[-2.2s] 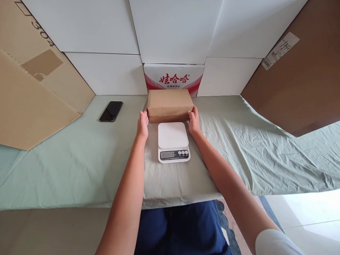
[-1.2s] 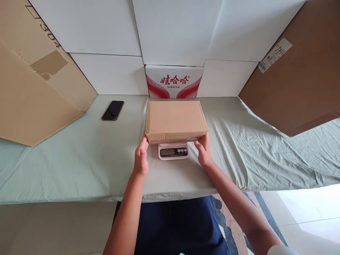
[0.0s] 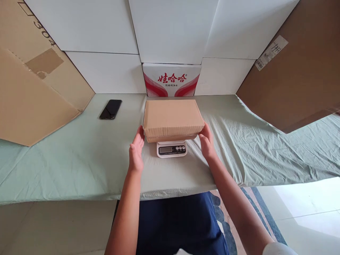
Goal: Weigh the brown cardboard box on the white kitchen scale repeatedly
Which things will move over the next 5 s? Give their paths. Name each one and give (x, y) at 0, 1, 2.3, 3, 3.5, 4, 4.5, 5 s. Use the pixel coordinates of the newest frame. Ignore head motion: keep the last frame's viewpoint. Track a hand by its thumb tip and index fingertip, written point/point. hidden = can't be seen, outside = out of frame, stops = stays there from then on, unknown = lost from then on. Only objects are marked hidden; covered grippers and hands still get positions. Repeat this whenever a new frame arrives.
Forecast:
small brown cardboard box: (173, 120) (173, 120) (173, 120) (174, 110) (167, 103) stops
left hand: (129, 144)/(141, 127) (124, 143)/(136, 126) (131, 144)/(142, 127) (137, 133)/(147, 120) (145, 114)/(149, 112) (144, 111)/(152, 107) (141, 110)/(148, 107) (146, 111)/(150, 107)
right hand: (200, 133)/(199, 119) (206, 129)/(207, 117) (201, 132)/(200, 119) (197, 124)/(199, 112) (183, 110)/(187, 103) (183, 111)/(186, 105) (184, 111)/(187, 105) (182, 112)/(184, 103)

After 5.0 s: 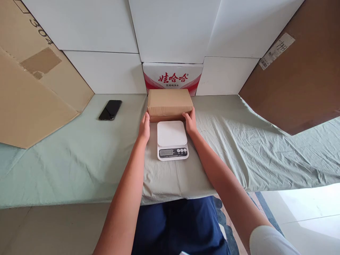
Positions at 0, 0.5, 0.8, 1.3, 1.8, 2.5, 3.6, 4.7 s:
small brown cardboard box: (169, 105) (174, 107) (175, 123) (174, 122) (174, 122) (174, 122) (174, 122) (167, 101)
left hand: (146, 112)/(151, 108) (138, 141)/(142, 121) (140, 163)/(143, 137) unknown
right hand: (183, 113)/(186, 104) (195, 127)/(200, 109) (194, 144)/(202, 124) (193, 138)/(199, 120) (191, 138)/(199, 120) (210, 132)/(214, 121) (200, 135)/(203, 120) (186, 108)/(188, 103)

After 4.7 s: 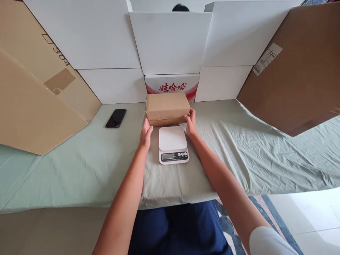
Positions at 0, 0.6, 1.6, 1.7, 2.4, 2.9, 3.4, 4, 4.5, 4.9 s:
small brown cardboard box: (167, 109) (170, 111) (171, 112) (171, 112) (176, 121) (175, 127) stops
left hand: (153, 125)/(148, 115) (155, 126)/(150, 116) (153, 123)/(154, 116) (153, 124)/(155, 116) (154, 158)/(147, 135) (153, 161)/(147, 140) (154, 160)/(146, 139) (155, 157)/(148, 137) (141, 156)/(137, 138) (135, 156)/(135, 139)
right hand: (185, 114)/(187, 110) (188, 115)/(189, 113) (188, 117)/(186, 112) (185, 118)/(184, 113) (192, 143)/(198, 127) (192, 146)/(194, 132) (192, 145)/(195, 131) (197, 142)/(197, 130) (206, 139)/(211, 128) (212, 137)/(215, 129)

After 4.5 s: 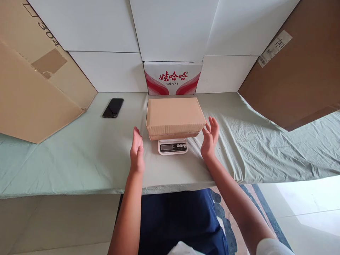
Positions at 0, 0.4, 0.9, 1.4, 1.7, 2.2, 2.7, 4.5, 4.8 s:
small brown cardboard box: (175, 118) (175, 118) (175, 118) (175, 118) (175, 114) (170, 101) (170, 101) (178, 115) (175, 119)
left hand: (140, 145)/(135, 128) (134, 146)/(134, 129) (134, 145)/(134, 129) (140, 147)/(140, 129) (148, 142)/(146, 125) (144, 110)/(152, 105) (133, 110)/(145, 105) (149, 144)/(150, 128) (149, 144)/(148, 129)
right hand: (206, 130)/(212, 119) (211, 129)/(214, 121) (209, 129)/(212, 120) (202, 132)/(203, 122) (194, 131)/(196, 121) (185, 109)/(188, 105) (193, 108)/(197, 104) unknown

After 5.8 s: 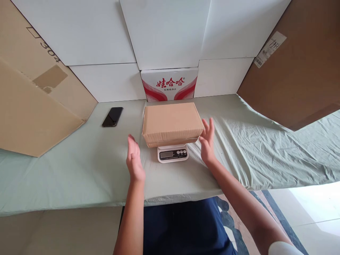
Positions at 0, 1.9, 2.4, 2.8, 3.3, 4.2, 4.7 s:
small brown cardboard box: (172, 125) (167, 108) stops
left hand: (133, 153)/(132, 136) (146, 114)/(149, 111) (133, 113)/(136, 110) (138, 112)/(143, 109) (144, 111)/(150, 110) (146, 111)/(151, 109) (147, 111)/(150, 108)
right hand: (200, 136)/(210, 119) (179, 111)/(184, 103) (193, 111)/(199, 103) (192, 110)/(197, 103) (188, 110)/(191, 103) (181, 115)/(182, 106) (181, 114)/(182, 106)

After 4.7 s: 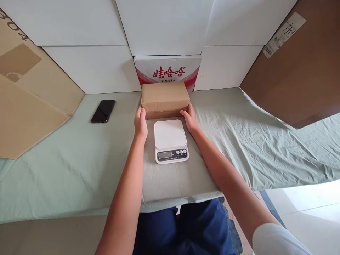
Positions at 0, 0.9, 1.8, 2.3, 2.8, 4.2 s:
small brown cardboard box: (165, 100) (165, 94) (170, 121) stops
left hand: (143, 106)/(146, 102) (140, 118)/(140, 107) (142, 151)/(140, 133) (142, 151)/(140, 133) (129, 149)/(127, 134) (139, 147)/(132, 132)
right hand: (181, 109)/(182, 99) (184, 114)/(191, 95) (190, 140)/(194, 125) (190, 140)/(194, 126) (212, 130)/(215, 118) (194, 138)/(194, 123)

